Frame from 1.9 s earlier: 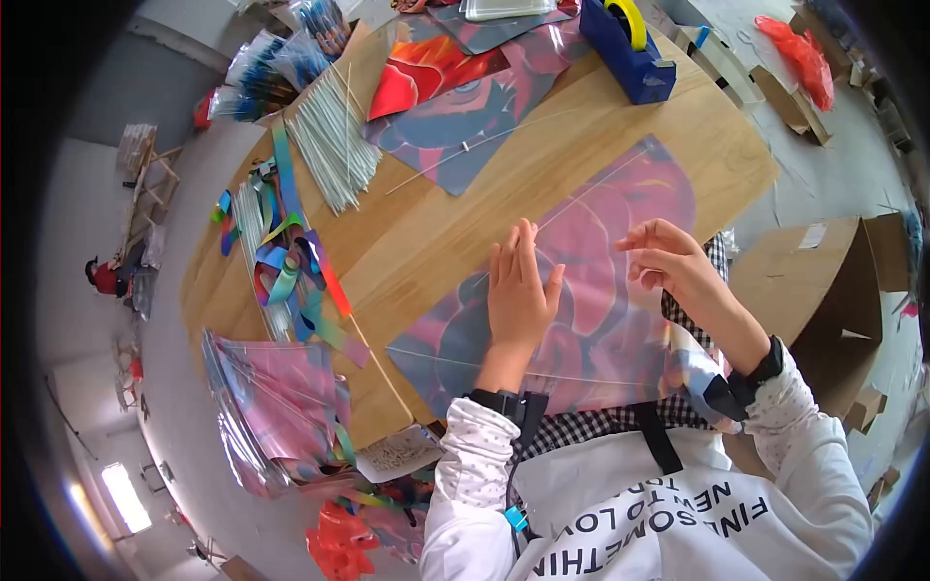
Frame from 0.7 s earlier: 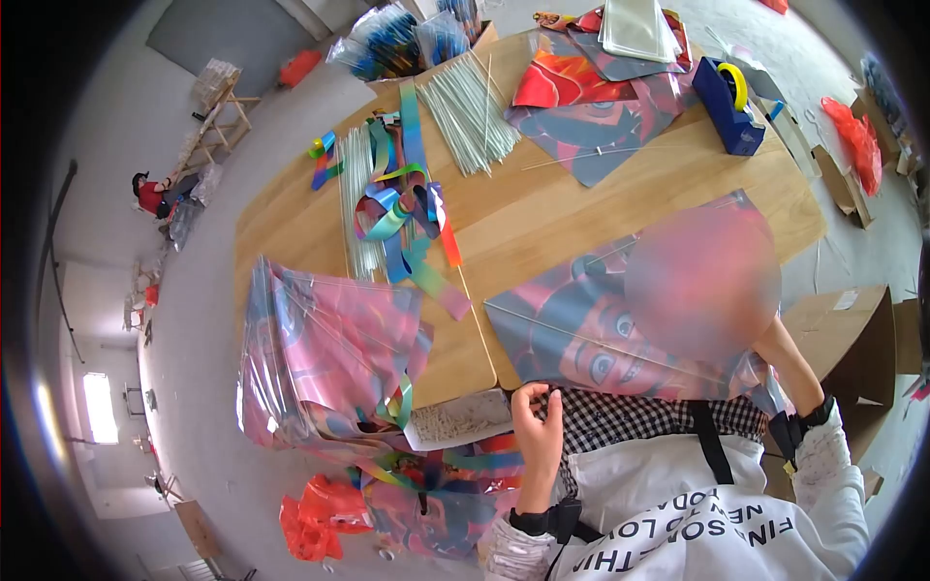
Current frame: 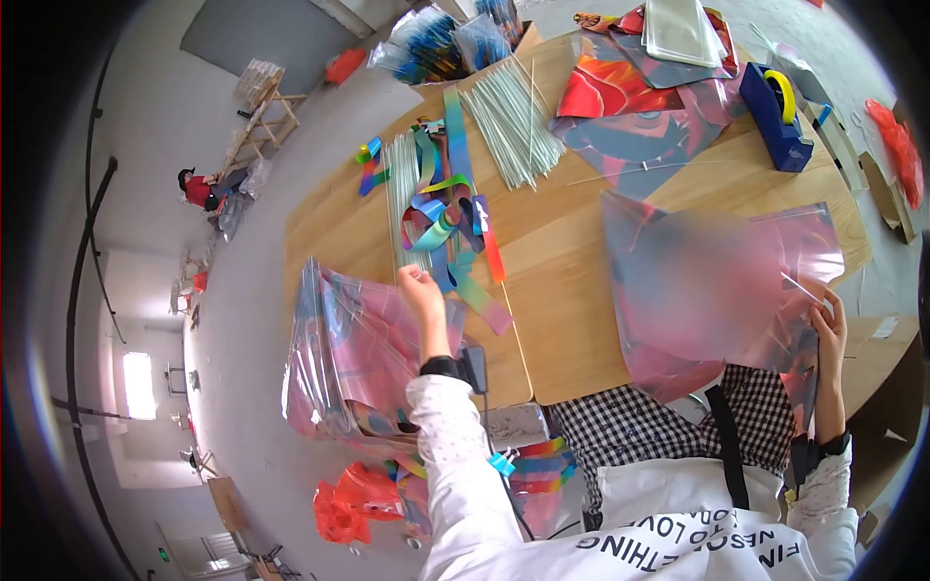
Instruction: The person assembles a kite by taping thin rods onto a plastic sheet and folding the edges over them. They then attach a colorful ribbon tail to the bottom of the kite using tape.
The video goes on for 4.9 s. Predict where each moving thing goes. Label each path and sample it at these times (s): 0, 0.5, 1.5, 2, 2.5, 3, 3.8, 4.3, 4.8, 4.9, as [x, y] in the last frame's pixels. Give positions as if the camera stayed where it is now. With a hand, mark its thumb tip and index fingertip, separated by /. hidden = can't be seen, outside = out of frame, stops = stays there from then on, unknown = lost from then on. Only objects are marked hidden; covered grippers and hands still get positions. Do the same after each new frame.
thin white rod: hidden [414, 241] [585, 403] [666, 272] [693, 268] [692, 274] [698, 280] stops
left hand: [424, 268]/[415, 266] [425, 269]/[424, 277] [656, 413]/[658, 406] [762, 428]/[756, 420] [679, 263]/[675, 239] [681, 264]/[673, 244] stops
right hand: [812, 309]/[818, 288] [797, 357]/[804, 323] [737, 402]/[734, 376] [756, 388]/[756, 381] [755, 350]/[756, 341] [750, 360]/[755, 348] [759, 385]/[766, 374] [916, 379]/[914, 361] [819, 137]/[818, 129] [802, 128]/[806, 129]

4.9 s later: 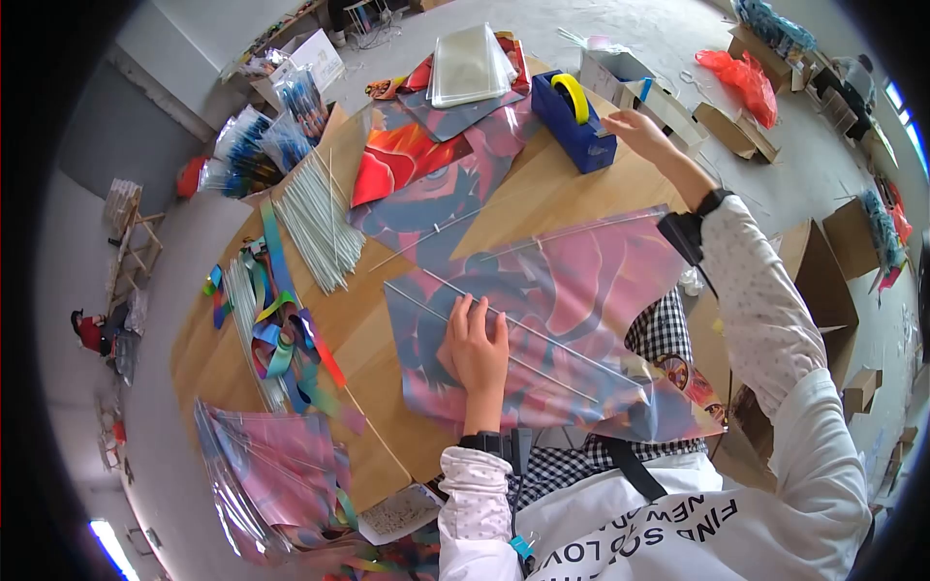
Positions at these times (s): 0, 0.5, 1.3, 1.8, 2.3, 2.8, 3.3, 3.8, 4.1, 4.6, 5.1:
right hand: [598, 121]/[607, 118] [595, 118]/[601, 125] [604, 130]/[607, 139] [608, 137]/[606, 142] [544, 299]/[532, 293] [522, 324]/[506, 311] stops

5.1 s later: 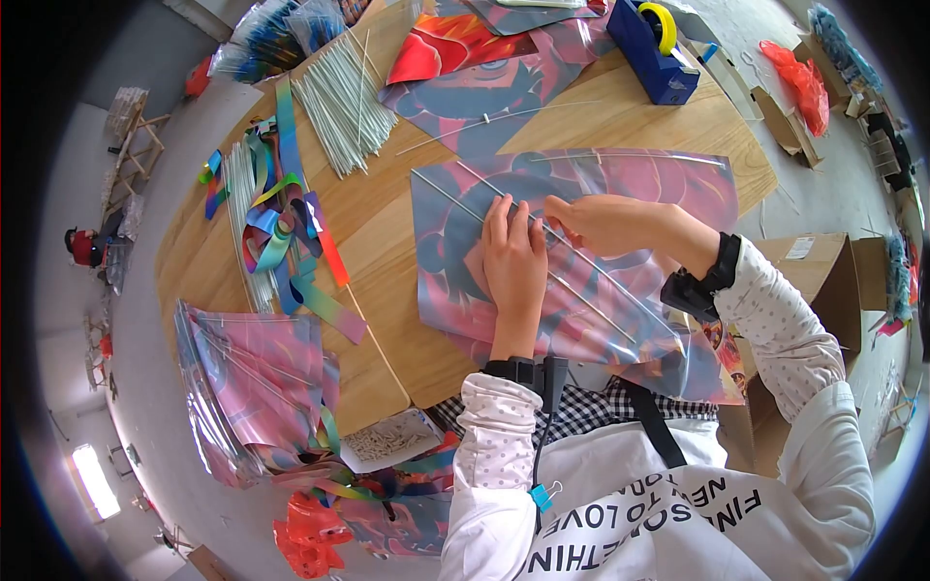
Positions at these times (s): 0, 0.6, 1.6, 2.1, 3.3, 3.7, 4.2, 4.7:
pink printed plastic kite sheet: [575, 261] [575, 261] [575, 261] [575, 261] [582, 248] [574, 248] [574, 275] [628, 226]
thin white rod: [562, 241] [562, 243] [558, 244] [571, 247] [640, 238] stops
left hand: [536, 222]/[523, 206] [533, 224]/[523, 205] [532, 221]/[523, 206] [537, 222]/[524, 207] [545, 388]/[541, 386] [562, 372]/[563, 361] [585, 375]/[589, 361] [513, 348]/[582, 312]
right hand: [577, 239]/[563, 219] [577, 245]/[561, 225] [565, 255]/[569, 213] [575, 247]/[597, 201] [655, 291]/[658, 270] [688, 266]/[690, 266] [698, 283]/[685, 289] [807, 308]/[803, 288]

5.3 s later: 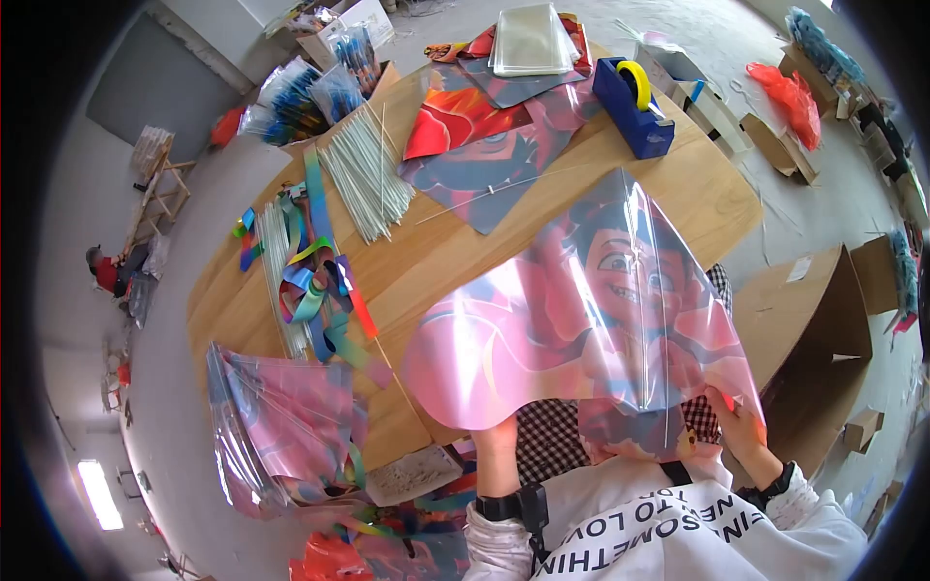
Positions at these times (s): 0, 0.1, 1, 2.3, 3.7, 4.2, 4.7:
pink printed plastic kite sheet: [603, 320] [607, 311] [564, 306] [558, 309] [599, 340] [584, 321] [584, 321]
thin white rod with connector: [490, 190] [490, 190] [490, 190] [675, 220] hidden [488, 270] [502, 258]
left hand: [474, 373]/[475, 349] [437, 377]/[449, 349] [392, 349]/[352, 334] [528, 473]/[494, 457] [583, 385]/[565, 325] [578, 400]/[567, 327] [572, 360]/[557, 314]
right hand: [708, 394]/[705, 387] [705, 403]/[704, 391] [614, 197]/[597, 178] [700, 275]/[714, 264] unknown

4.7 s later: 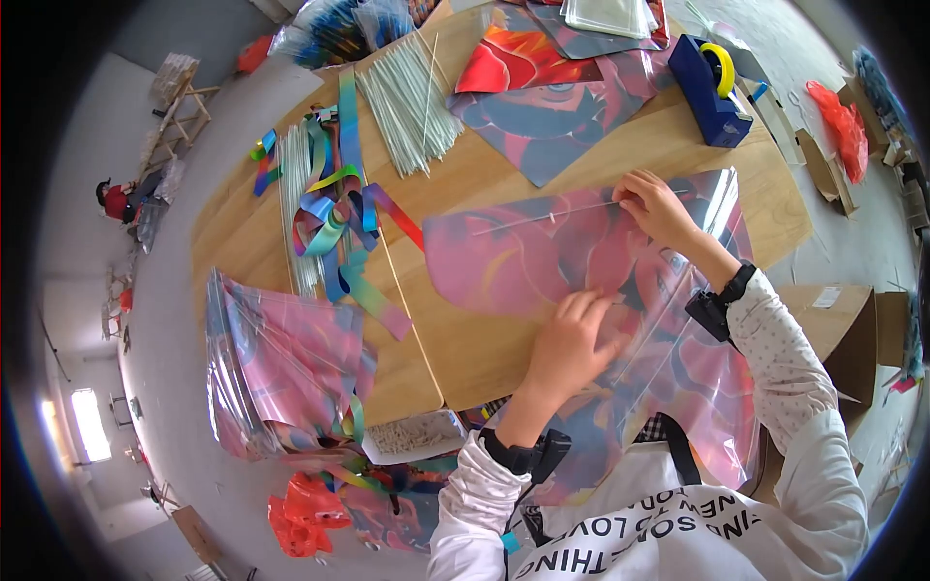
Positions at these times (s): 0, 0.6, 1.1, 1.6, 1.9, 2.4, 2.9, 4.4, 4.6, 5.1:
thin white rod with connector: [555, 216] [548, 212] [535, 211] [527, 209] [526, 207] [530, 207] [570, 199] stops
left hand: [616, 343]/[609, 291] [531, 230]/[520, 204] [507, 231]/[493, 212] [506, 230]/[481, 211] [507, 229]/[481, 210] [508, 229]/[483, 211] [511, 229]/[484, 208] stops
right hand: [625, 201]/[624, 196] [622, 204]/[618, 200] [580, 209]/[570, 199] [552, 210]/[541, 200] [541, 211]/[531, 196] [540, 216]/[540, 202] [605, 207]/[602, 187] [610, 233]/[612, 196] stops

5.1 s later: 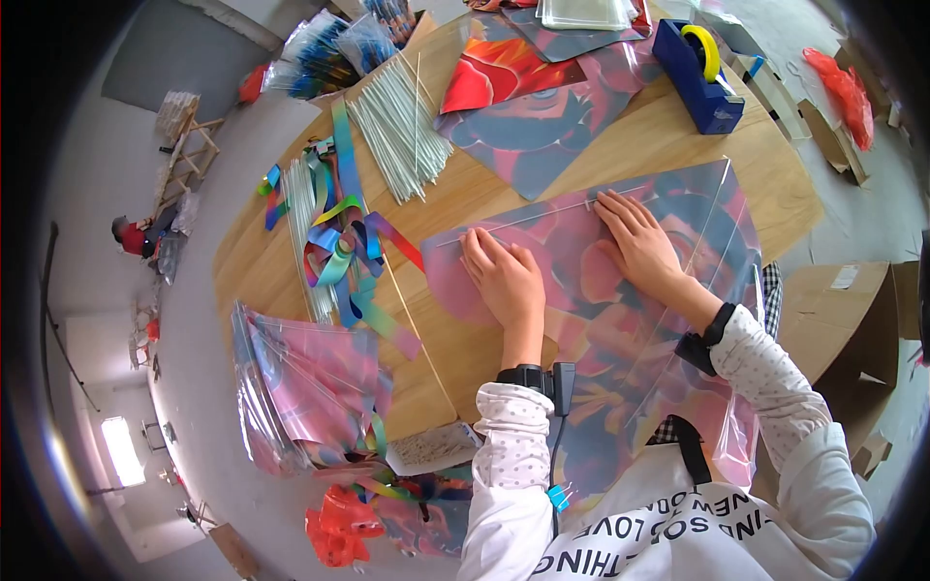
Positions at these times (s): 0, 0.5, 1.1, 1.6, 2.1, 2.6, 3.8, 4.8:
left hand: [511, 245]/[479, 230] [511, 245]/[478, 230] [511, 246]/[478, 230] [510, 246]/[472, 225] [521, 249]/[492, 189] [767, 258]/[766, 196] [719, 123]/[711, 125] [399, 240]/[400, 243]
right hand: [602, 241]/[601, 203] [602, 240]/[600, 204] [875, 338]/[856, 281] [780, 105]/[772, 93] [725, 75]/[721, 83] [815, 172]/[799, 177] [842, 327]/[845, 324] [662, 179]/[663, 179]

